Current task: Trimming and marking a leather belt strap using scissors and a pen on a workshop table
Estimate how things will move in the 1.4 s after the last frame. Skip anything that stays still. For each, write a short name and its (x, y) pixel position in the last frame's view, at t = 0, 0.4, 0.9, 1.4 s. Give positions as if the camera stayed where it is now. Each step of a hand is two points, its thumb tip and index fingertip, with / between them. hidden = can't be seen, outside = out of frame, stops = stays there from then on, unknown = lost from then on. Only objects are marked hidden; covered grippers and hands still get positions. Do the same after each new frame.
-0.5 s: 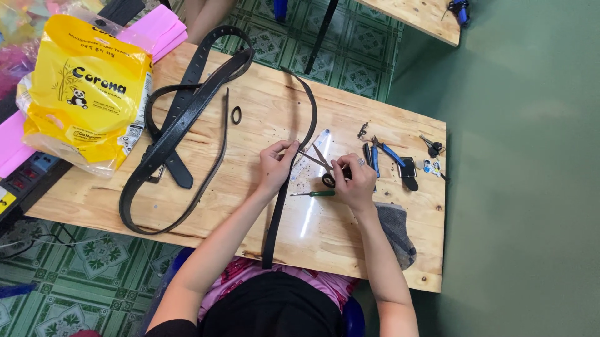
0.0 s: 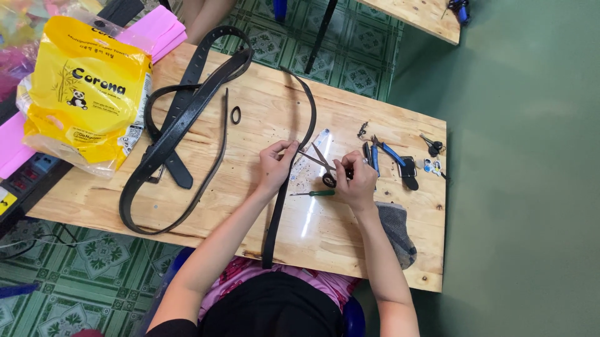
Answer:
right hand: (335, 159)/(344, 168) (331, 162)/(338, 167) (324, 167)/(333, 173) (322, 174)/(335, 174)

